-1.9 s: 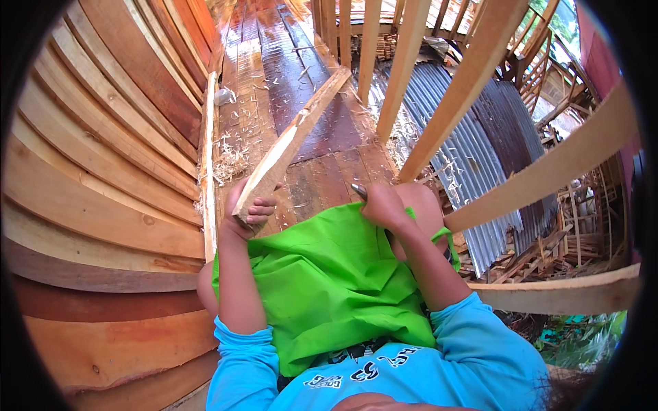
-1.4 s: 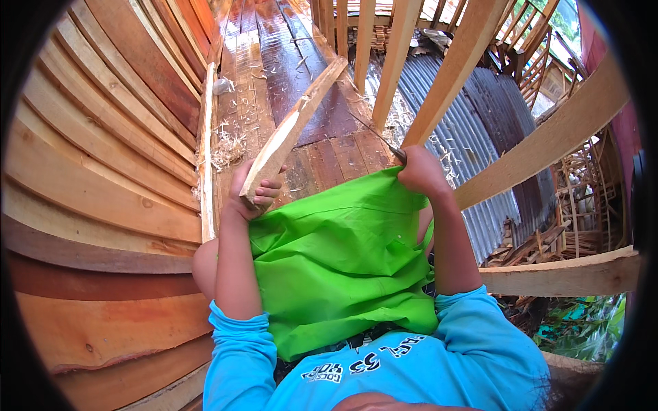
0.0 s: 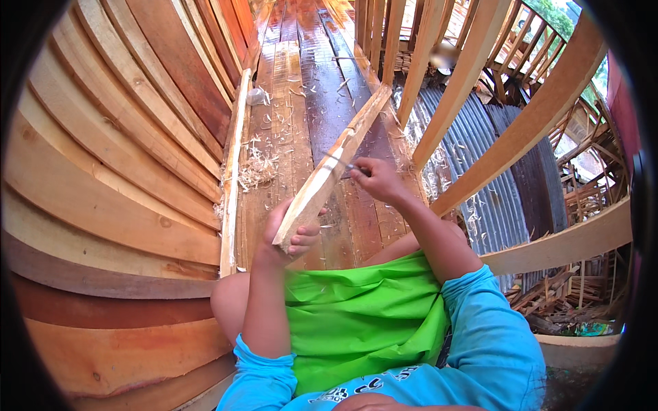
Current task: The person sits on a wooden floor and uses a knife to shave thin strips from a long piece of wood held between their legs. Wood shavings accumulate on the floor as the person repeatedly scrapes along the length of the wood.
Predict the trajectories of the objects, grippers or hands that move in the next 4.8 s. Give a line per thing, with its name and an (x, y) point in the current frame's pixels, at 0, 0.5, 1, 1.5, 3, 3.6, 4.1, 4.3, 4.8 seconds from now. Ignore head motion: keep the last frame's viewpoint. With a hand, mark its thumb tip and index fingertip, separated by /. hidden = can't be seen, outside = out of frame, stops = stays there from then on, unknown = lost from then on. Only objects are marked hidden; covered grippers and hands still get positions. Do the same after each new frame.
knife: (344, 163) (336, 166) (341, 156) (345, 160) (338, 148) (391, 127) (332, 127) (322, 165) (308, 201)
left hand: (297, 201)/(326, 212) (299, 214)/(322, 226) (304, 211)/(327, 225) (307, 214)/(330, 228) (301, 215)/(326, 228) (302, 215)/(325, 229) (305, 215)/(327, 227) (300, 213)/(324, 226) (298, 215)/(322, 225)
right hand: (355, 169)/(360, 176) (353, 159)/(362, 179) (361, 156)/(368, 173) (365, 154)/(370, 166) (346, 153)/(365, 165) (398, 121)/(392, 141) (342, 143)/(348, 144) (338, 176)/(343, 171) (334, 188)/(347, 207)

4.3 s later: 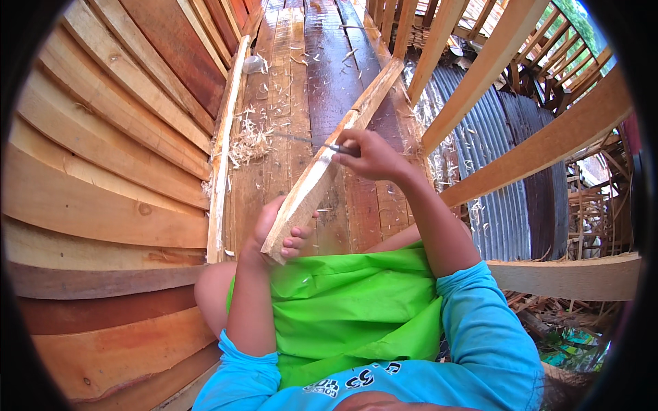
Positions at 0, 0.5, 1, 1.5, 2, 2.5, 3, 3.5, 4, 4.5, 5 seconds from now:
knife: (319, 144) (301, 184) (301, 179) (336, 147) (304, 169) (305, 160) (307, 159) (309, 159) (313, 157) stops
right hand: (337, 157)/(343, 151) (332, 171)/(345, 193) (332, 174)/(343, 190) (362, 140)/(368, 160) (340, 151)/(352, 169) (337, 156)/(348, 172) (338, 156)/(352, 173) (345, 138)/(358, 153) (347, 140)/(356, 151) (338, 152)/(349, 165) (344, 146)/(356, 164)

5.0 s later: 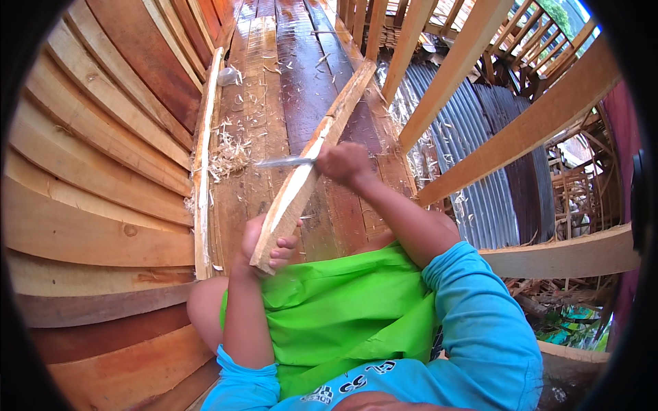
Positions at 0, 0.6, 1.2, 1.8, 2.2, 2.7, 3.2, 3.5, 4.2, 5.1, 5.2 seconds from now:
long piece of wood: (308, 160) (313, 160) (316, 162) (322, 161) (321, 163) (320, 158) (315, 160) (321, 160) (319, 154) (324, 155) (316, 158)
knife: (294, 161) (325, 132) (331, 123) (333, 127) (330, 130) (334, 131) (317, 153) (338, 134) (333, 121) (339, 124) (321, 130)
left hand: (275, 210)/(301, 220) (277, 209)/(304, 219) (285, 210)/(308, 223) (286, 215)/(312, 226) (288, 214)/(313, 226) (285, 210)/(308, 221) (281, 211)/(305, 222) (289, 213)/(313, 226) (283, 208)/(306, 224) (285, 209)/(309, 225) (281, 213)/(305, 227)
right hand: (326, 151)/(339, 168) (345, 133)/(352, 150) (356, 124)/(361, 140) (348, 131)/(357, 150) (352, 126)/(359, 142) (353, 129)/(361, 150) (335, 143)/(345, 158) (352, 128)/(360, 143) (350, 124)/(354, 141) (362, 118)/(365, 135) (344, 128)/(350, 146)

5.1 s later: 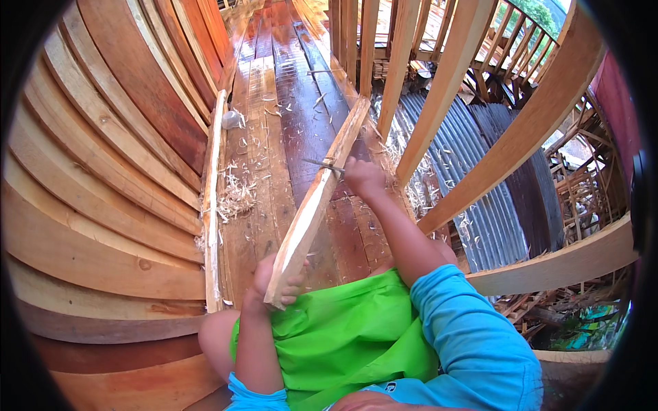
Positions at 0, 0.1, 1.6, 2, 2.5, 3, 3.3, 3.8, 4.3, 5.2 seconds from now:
knife: (329, 166) (313, 174) (328, 152) (325, 153) (322, 155) (357, 147) (309, 134) (304, 192) (284, 238) (301, 203)
right hand: (350, 159)/(355, 174) (334, 170)/(342, 186) (329, 172)/(346, 164) (331, 169)/(343, 165) (333, 162)/(345, 176) (356, 136)/(358, 157) (329, 146)/(327, 153) (321, 204)/(325, 201) (306, 220)/(320, 233) (326, 191)/(337, 204)

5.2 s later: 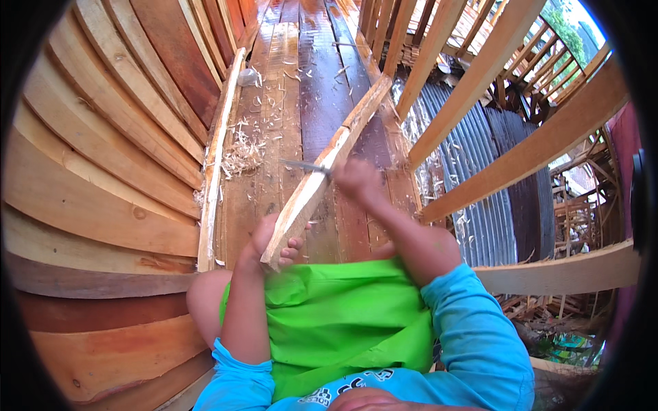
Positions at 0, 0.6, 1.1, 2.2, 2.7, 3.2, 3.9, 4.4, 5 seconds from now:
knife: (314, 167) (348, 146) (322, 162) (321, 161) (306, 176) (338, 148) (300, 186) (296, 186) (315, 168)
right hand: (342, 159)/(350, 175) (362, 148)/(364, 157) (336, 162)/(341, 171) (341, 158)/(350, 171) (333, 170)/(342, 184) (356, 149)/(362, 164) (329, 179)/(340, 194) (326, 179)/(337, 196) (342, 161)/(348, 176)

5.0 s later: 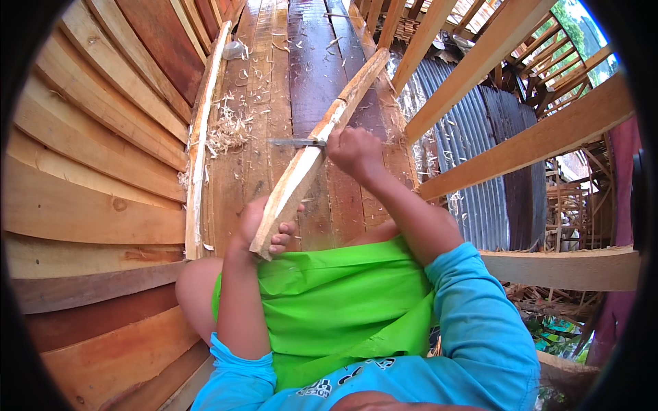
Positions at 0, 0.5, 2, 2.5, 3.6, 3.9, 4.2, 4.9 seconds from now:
knife: (305, 143) (308, 140) (313, 133) (307, 134) (314, 119) (309, 118) (309, 117) (413, 83)
right hand: (335, 135)/(341, 152) (338, 128)/(347, 144) (338, 125)/(345, 140) (339, 124)/(347, 139) (322, 132)/(344, 140) (322, 126)/(337, 142) (322, 125)/(331, 144) (424, 62)/(414, 85)

